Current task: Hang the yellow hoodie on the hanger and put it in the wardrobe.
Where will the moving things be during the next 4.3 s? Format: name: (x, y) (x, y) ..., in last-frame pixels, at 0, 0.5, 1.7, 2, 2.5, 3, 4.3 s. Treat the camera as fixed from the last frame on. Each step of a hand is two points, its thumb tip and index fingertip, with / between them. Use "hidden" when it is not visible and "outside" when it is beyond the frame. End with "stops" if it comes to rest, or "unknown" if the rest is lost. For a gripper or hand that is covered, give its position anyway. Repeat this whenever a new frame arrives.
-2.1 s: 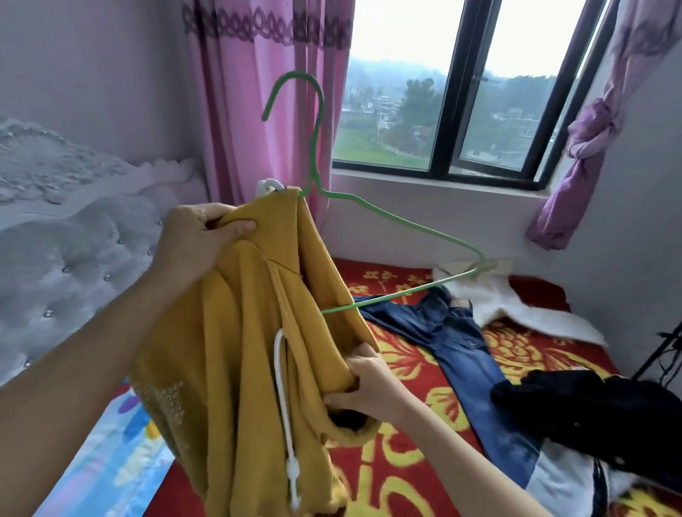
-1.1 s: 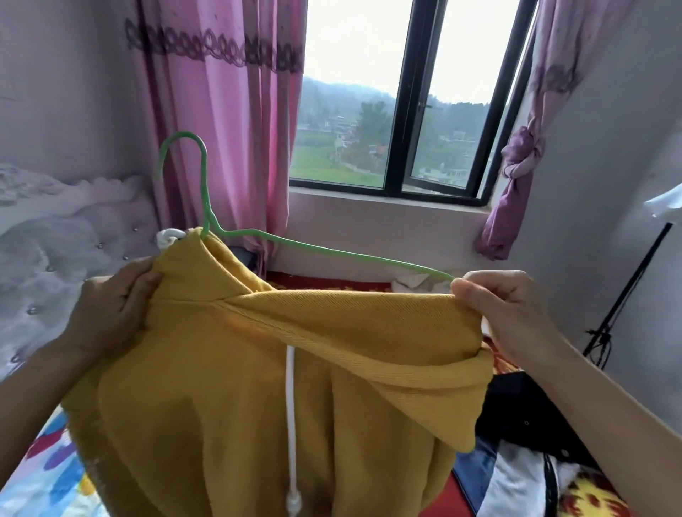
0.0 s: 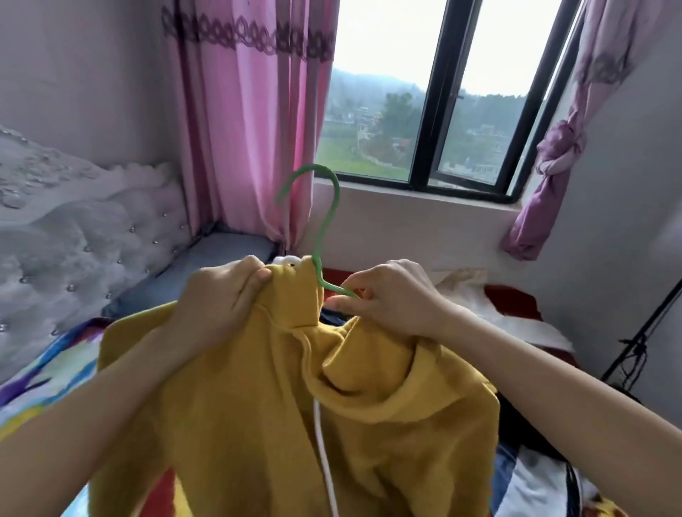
yellow hoodie: (298, 416) (331, 407) (380, 395) (360, 398) (357, 408) (352, 384) (264, 456)
green hanger: (322, 280) (375, 275) (414, 280) (428, 288) (395, 275) (411, 247) (204, 311)
left hand: (267, 264)/(261, 275) (233, 266)/(258, 255) (315, 310)/(322, 303) (271, 309)/(288, 305) (338, 296)/(339, 310) (250, 264)/(249, 246) outside
right hand: (321, 296)/(339, 295) (376, 279)/(379, 288) (418, 287)/(432, 306) (432, 295)/(439, 313) (399, 283)/(415, 299) (384, 238)/(391, 262) (160, 329)/(205, 341)

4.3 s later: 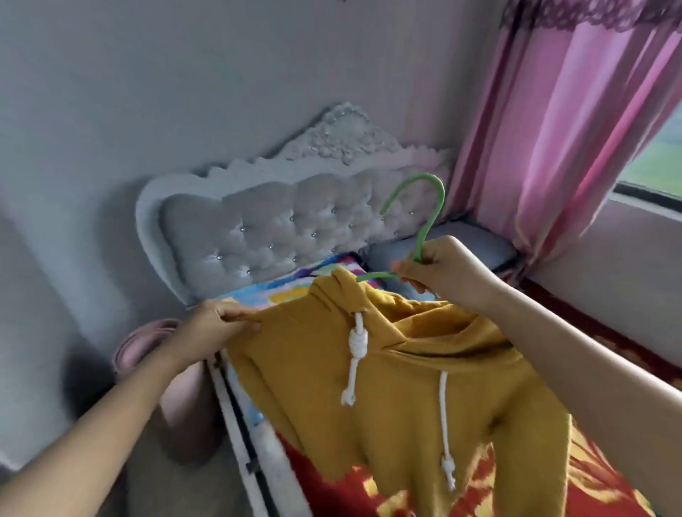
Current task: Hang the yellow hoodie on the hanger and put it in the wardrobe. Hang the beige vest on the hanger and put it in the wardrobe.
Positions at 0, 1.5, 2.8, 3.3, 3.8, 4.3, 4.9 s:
yellow hoodie: (410, 394) outside outside outside outside outside hidden
green hanger: (418, 261) hidden outside outside outside outside hidden

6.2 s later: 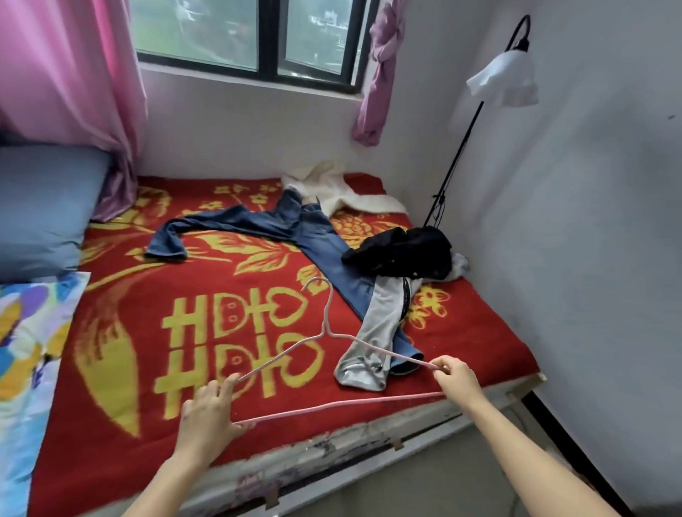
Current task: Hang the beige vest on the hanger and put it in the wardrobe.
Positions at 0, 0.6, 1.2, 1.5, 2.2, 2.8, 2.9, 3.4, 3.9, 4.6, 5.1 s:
pink hanger: (327, 357) (313, 346) (309, 358) stops
black garment: (403, 254) (403, 254) (403, 254) (403, 254) (403, 254) (408, 265) (406, 266) (379, 304) (374, 320) (477, 411) (578, 499)
left hand: (251, 466)/(235, 395) (287, 360)/(260, 329) (341, 296)/(322, 285) (338, 278)/(320, 270) (325, 291)/(308, 285) (346, 299)/(328, 297) (350, 295)/(331, 295) (323, 284)/(309, 286) (336, 307)/(325, 291) (422, 387)/(422, 328) (521, 443)/(533, 409)
right hand: (436, 374)/(427, 371) (387, 320)/(389, 305) (409, 277)/(405, 273) (402, 265)/(400, 260) (376, 254)/(370, 245) (399, 309)/(394, 296) (394, 295)/(387, 286) (340, 286)/(334, 282) (377, 305)/(370, 299) (591, 325)/(584, 308) (667, 339)/(662, 325)

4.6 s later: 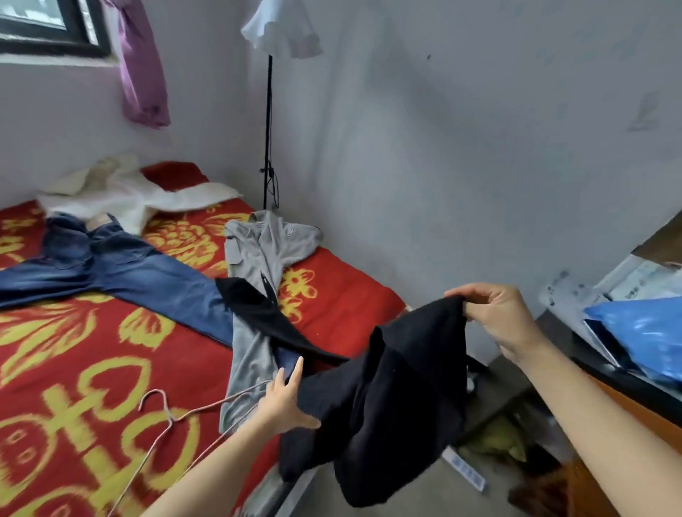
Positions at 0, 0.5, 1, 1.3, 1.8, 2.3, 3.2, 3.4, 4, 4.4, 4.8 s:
black garment: (378, 394) (478, 407) (370, 252) (293, 296) (312, 315) stops
beige vest: hidden hidden hidden hidden outside outside outside outside (626, 387) (310, 232) (201, 262)
left hand: (321, 424)/(298, 352) (425, 427)/(422, 381) (334, 213)/(333, 214) (314, 290)/(318, 291) (518, 374)/(521, 371) (627, 474)/(632, 482) (594, 465)/(593, 466) (609, 478)/(609, 484) (482, 370)/(452, 329) (245, 333)/(204, 292) (186, 317)/(164, 301)
right hand: (449, 306)/(443, 302) (506, 296)/(506, 296) (470, 206)/(465, 200) (465, 287)/(462, 283) outside outside outside outside outside/(681, 251) (354, 164)/(340, 158) (240, 141)/(216, 135)

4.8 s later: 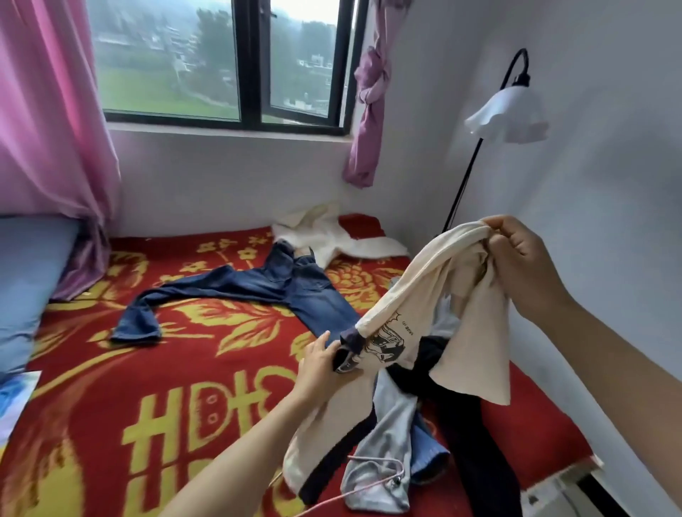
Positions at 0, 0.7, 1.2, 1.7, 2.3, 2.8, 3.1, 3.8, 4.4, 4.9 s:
beige vest: (400, 330) (349, 354) (295, 390) (296, 371) (266, 362) (322, 342) (315, 324) (363, 303) (320, 299) (281, 399)
left hand: (362, 370)/(346, 345) (333, 328)/(327, 328) (316, 344)/(310, 337) (235, 304)/(241, 324) (101, 309)/(85, 332) (312, 356)/(261, 322) (273, 353)/(231, 345) (366, 333)/(364, 361) (223, 336)/(224, 345) (180, 446)/(181, 438)
right hand: (489, 240)/(468, 231) (412, 291)/(413, 279) (326, 352)/(333, 346) (337, 346)/(324, 337) (388, 280)/(383, 285) (292, 169)/(288, 178) (336, 88)/(335, 95) (379, 121)/(379, 128) (339, 168)/(342, 178) (333, 432)/(337, 439)

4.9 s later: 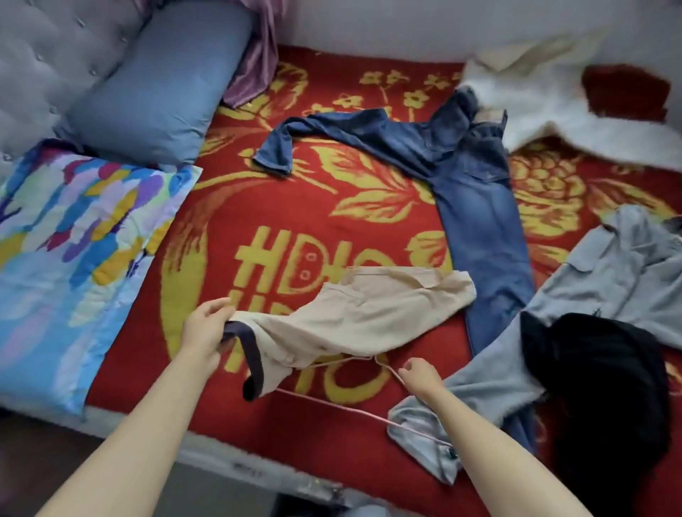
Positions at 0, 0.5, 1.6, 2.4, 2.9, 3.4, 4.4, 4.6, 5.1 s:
pink hanger: (368, 384) (360, 394) (646, 357) hidden (540, 237) outside outside (668, 50) outside
beige vest: (346, 318) (359, 316) (268, 270) (174, 247) (188, 296) (282, 271) (315, 304) (284, 286) (200, 196)
left hand: (232, 309)/(236, 302) (259, 334)/(258, 327) outside outside unknown
right hand: (402, 371)/(402, 382) (388, 392)/(389, 381) (612, 223)/(577, 268) unknown

